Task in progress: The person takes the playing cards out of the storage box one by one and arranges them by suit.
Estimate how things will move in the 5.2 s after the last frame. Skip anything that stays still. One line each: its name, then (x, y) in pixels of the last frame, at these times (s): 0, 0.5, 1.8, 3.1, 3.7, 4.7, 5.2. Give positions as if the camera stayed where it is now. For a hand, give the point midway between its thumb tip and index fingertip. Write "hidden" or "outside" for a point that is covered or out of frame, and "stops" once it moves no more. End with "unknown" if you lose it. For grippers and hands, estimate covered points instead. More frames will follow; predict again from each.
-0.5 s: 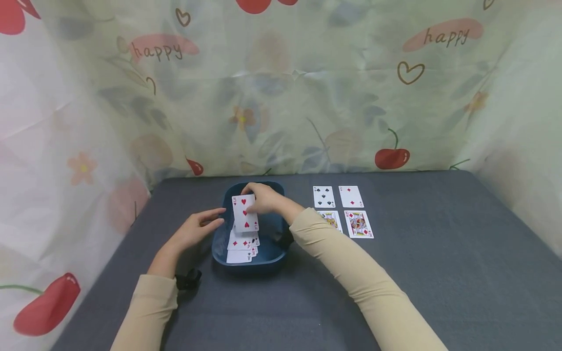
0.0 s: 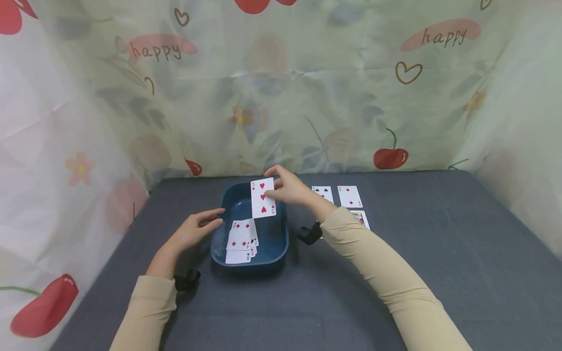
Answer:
three of hearts card: (263, 198) (305, 190) (384, 191) (377, 196) stops
right hand: (266, 184) (308, 184) (385, 187) (381, 191) (365, 180) (267, 189) (240, 201)

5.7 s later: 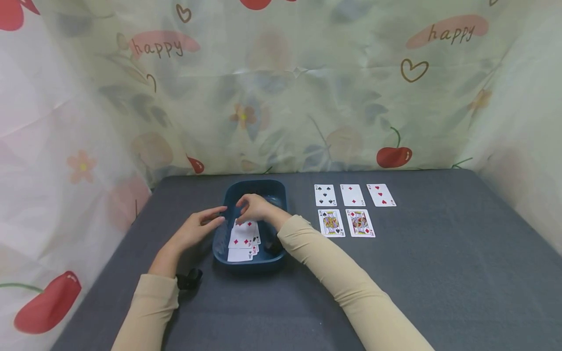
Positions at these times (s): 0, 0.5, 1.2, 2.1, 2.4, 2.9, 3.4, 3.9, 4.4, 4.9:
four of diamonds card: (241, 234) (242, 233) (245, 231) (262, 197) (293, 197) (339, 214) (366, 243) (371, 256) stops
right hand: (239, 212) (243, 221) (246, 220) (263, 183) (293, 184) (339, 201) (363, 228) (367, 241) (369, 243) (353, 230)

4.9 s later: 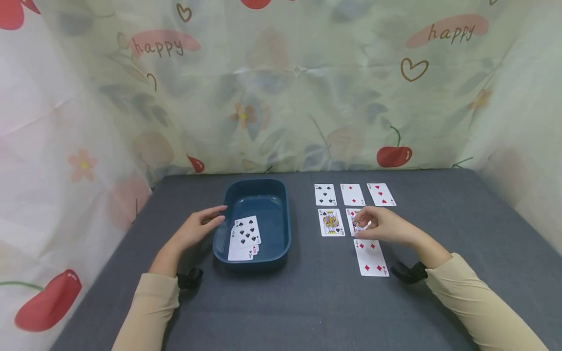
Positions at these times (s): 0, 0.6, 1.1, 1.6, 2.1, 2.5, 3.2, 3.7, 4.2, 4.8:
seven of spades card: (248, 231) (248, 231) (248, 231) (248, 231) (248, 233) (248, 233) (241, 226) (254, 208) (278, 203) (308, 209)
right hand: (353, 229) (293, 210) (250, 199) (240, 206) (245, 218) (247, 222) (244, 208) (256, 190) (283, 185) (313, 194)

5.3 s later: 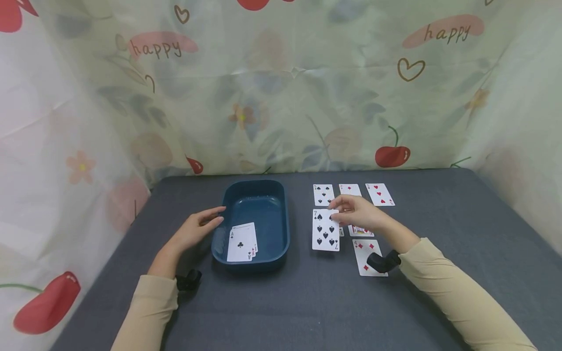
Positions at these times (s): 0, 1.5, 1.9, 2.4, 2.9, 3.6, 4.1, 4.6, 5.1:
seven of spades card: (326, 230) (332, 259) (332, 247) stops
right hand: (329, 213) (337, 239) (333, 231) (303, 217) (268, 206) (238, 201) (236, 219) (242, 230) (243, 235)

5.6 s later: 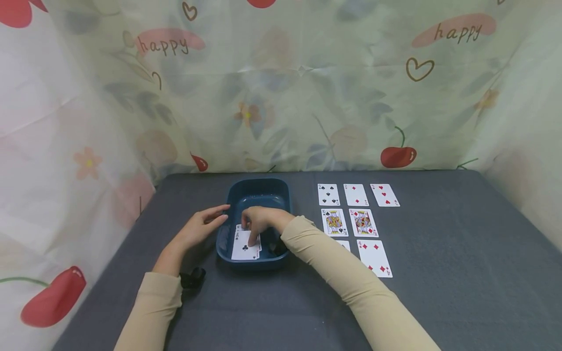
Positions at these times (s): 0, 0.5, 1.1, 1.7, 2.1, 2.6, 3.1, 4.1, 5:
ace of clubs card: (246, 243) (248, 241) (247, 236) (253, 209) (284, 190) (343, 184) (395, 187) (413, 191) (412, 194)
right hand: (248, 234) (247, 234) (246, 227) (255, 199) (290, 183) (347, 176) (399, 180) (417, 188) (419, 189)

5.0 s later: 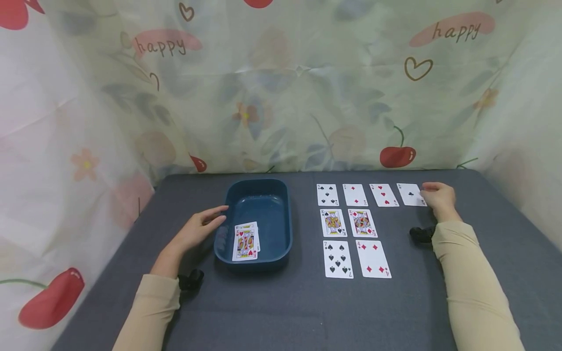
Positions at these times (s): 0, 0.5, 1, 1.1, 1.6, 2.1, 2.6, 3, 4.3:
king of hearts card: (245, 243) (245, 243) (245, 243) (245, 243) (245, 243) (245, 243) (245, 243) (245, 243) (244, 227)
right hand: (418, 188) (384, 173) (322, 175) (310, 177) (266, 188) (244, 205) (240, 215) (243, 228) (243, 215)

